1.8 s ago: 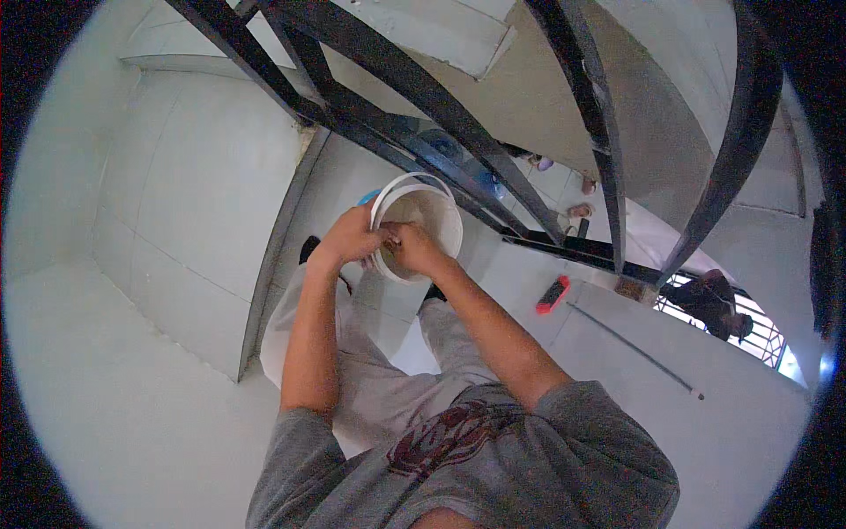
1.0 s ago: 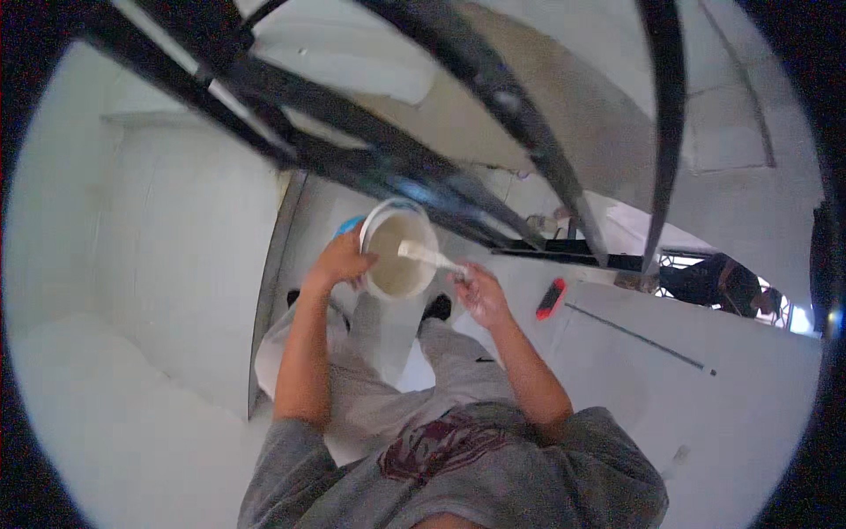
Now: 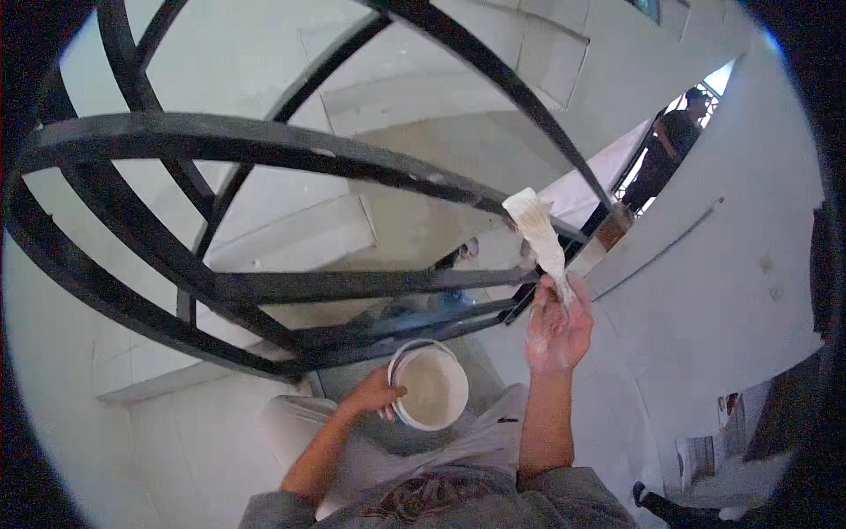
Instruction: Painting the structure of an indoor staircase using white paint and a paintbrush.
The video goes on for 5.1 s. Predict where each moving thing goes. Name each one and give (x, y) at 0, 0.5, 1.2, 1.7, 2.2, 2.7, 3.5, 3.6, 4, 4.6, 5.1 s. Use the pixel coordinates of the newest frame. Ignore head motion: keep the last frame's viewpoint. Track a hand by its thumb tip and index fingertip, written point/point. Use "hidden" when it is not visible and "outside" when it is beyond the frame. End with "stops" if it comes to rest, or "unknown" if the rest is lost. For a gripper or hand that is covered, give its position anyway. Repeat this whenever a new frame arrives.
white paintbrush: (543, 245) (502, 164) (501, 178) (503, 189) (505, 131) (523, 139) (500, 178) (498, 174) (513, 184) (517, 179) (521, 168)
right hand: (584, 301)/(564, 272) (543, 184)/(531, 168) (532, 208)/(521, 181) (530, 221)/(522, 196) (519, 149)/(523, 125) (544, 149)/(547, 133) (531, 225)/(523, 191) (528, 222)/(519, 190) (540, 233)/(533, 204) (542, 219)/(530, 195) (553, 218)/(539, 187)

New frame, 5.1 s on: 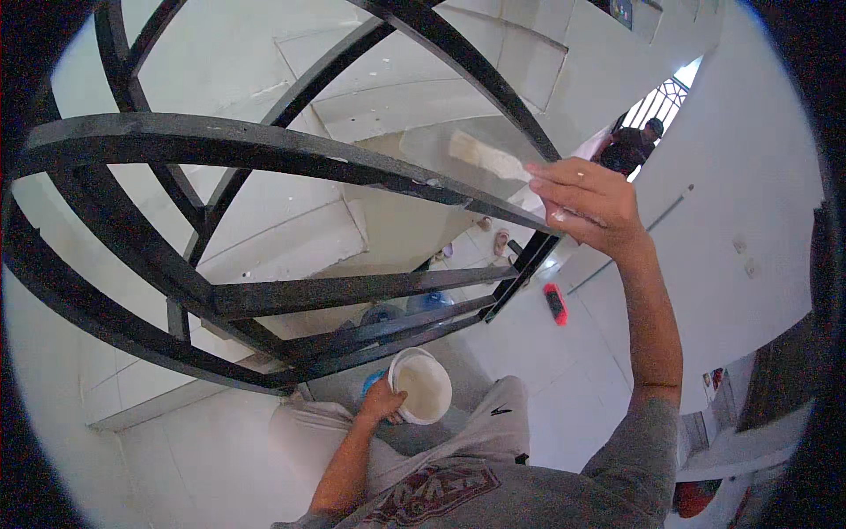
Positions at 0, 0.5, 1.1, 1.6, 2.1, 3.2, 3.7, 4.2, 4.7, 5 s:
white paintbrush: (517, 171) (475, 161) (500, 153) (512, 165) (522, 169) (520, 164) (521, 179) (514, 186) (515, 172) (550, 222)
right hand: (547, 215)/(534, 188) (512, 202)/(493, 176) (519, 194)/(503, 170) (517, 201)/(517, 179) (522, 204)/(528, 181) (522, 187)/(523, 169) (532, 205)/(536, 184) (529, 217)/(530, 190) (537, 207)/(531, 186) (556, 237)/(552, 218)

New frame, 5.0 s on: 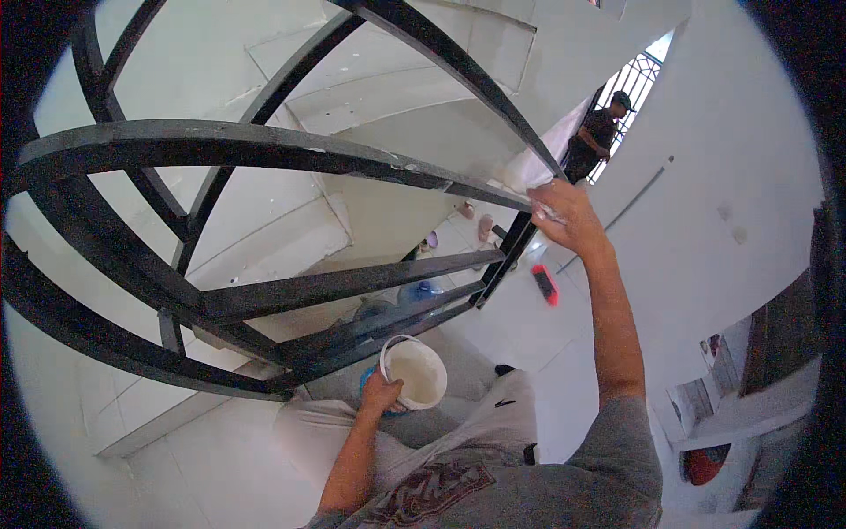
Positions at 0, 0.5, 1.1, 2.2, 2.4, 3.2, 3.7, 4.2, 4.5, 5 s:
white and blue paint bucket: (410, 374) (418, 372) (408, 379) (429, 375) (427, 371) (417, 364) (410, 368) stops
white paintbrush: (527, 198) (528, 194) (562, 227) (426, 370) (421, 377) (455, 358) (424, 359) (429, 361) (438, 373) (421, 363)
right hand: (535, 213)/(530, 194) (535, 207)/(525, 190) (566, 248)/(567, 234) (420, 377)/(422, 373) (416, 380)/(417, 375) (470, 354)/(463, 357) (419, 359)/(420, 356) (428, 363)/(429, 359) (440, 380)/(438, 375) (419, 368)/(419, 364)

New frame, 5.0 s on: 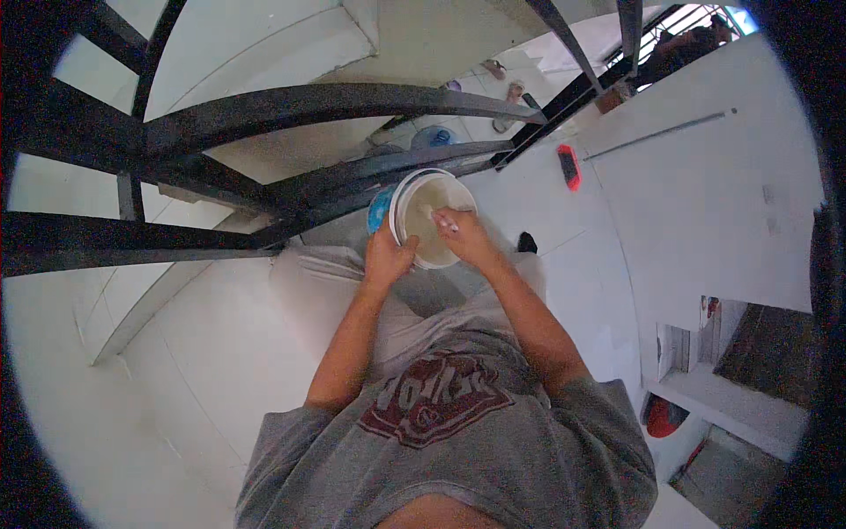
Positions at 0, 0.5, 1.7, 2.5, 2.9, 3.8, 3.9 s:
white paintbrush: (440, 220) (447, 229) (540, 73) (441, 24) (471, 37) (468, 3) outside
left hand: (412, 239)/(397, 206) (418, 239)/(402, 208) (416, 243)/(400, 212) (422, 242)/(405, 208) (432, 241)/(414, 207) stops
right hand: (438, 225)/(437, 220) (447, 235)/(453, 230) (560, 109)/(546, 88) (452, 58)/(462, 26) (479, 76)/(484, 39) (467, 37)/(478, 2) (449, 36)/outside

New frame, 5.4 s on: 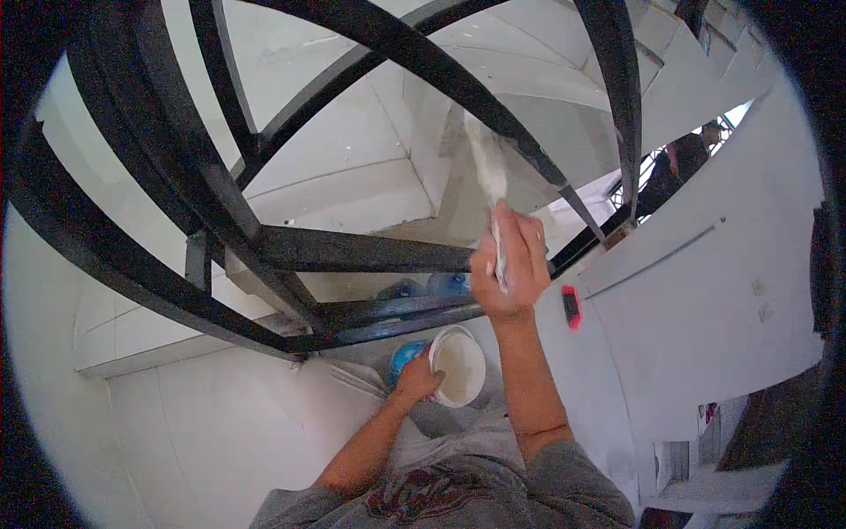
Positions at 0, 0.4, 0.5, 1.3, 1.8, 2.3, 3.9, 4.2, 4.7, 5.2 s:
white paintbrush: (494, 196) (484, 201) (477, 217) (512, 222) (526, 227) (546, 241) (560, 230) (564, 225) (560, 233) (547, 232)
right hand: (488, 236)/(496, 206) (486, 247)/(489, 215) (482, 253)/(482, 221) (516, 250)/(519, 225) (526, 254)/(530, 227) (545, 257)/(551, 233) (569, 242)/(564, 226) (575, 238)/(566, 221) (567, 243)/(564, 227) (538, 246)/(552, 230)

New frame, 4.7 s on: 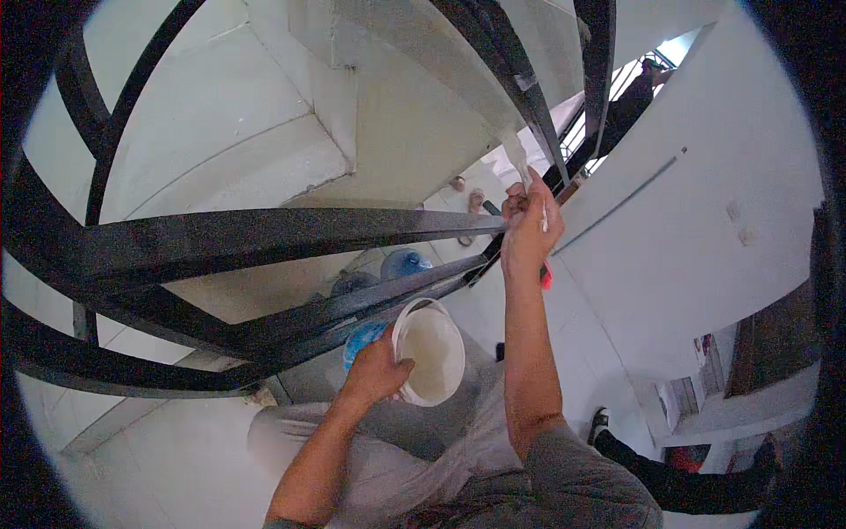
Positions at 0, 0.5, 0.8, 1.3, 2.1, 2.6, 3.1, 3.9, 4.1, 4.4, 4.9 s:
white and blue paint bucket: (416, 352) (423, 352) (425, 354) (427, 355) (421, 359) (425, 363) stops
white paintbrush: (526, 179) (510, 180) (504, 176) (515, 175) (488, 189) (506, 151) (478, 112) (488, 124) (504, 161) (488, 137) (506, 151)
left hand: (410, 364)/(399, 329) (415, 364)/(408, 331) (419, 365)/(413, 333) (424, 365)/(417, 330) (423, 366)/(419, 334) (425, 366)/(422, 333) (425, 362)/(421, 324) (429, 368)/(427, 332) (426, 370)/(424, 338) (428, 375)/(424, 342) (430, 374)/(422, 345)
right hand: (538, 188)/(529, 171) (502, 199)/(516, 177) (504, 198)/(519, 174) (502, 185)/(520, 162) (480, 220)/(496, 175) (501, 190)/(507, 136) (488, 166)/(489, 114) (504, 156)/(497, 117) (502, 187)/(503, 139) (502, 184)/(501, 129) (515, 197)/(502, 140)

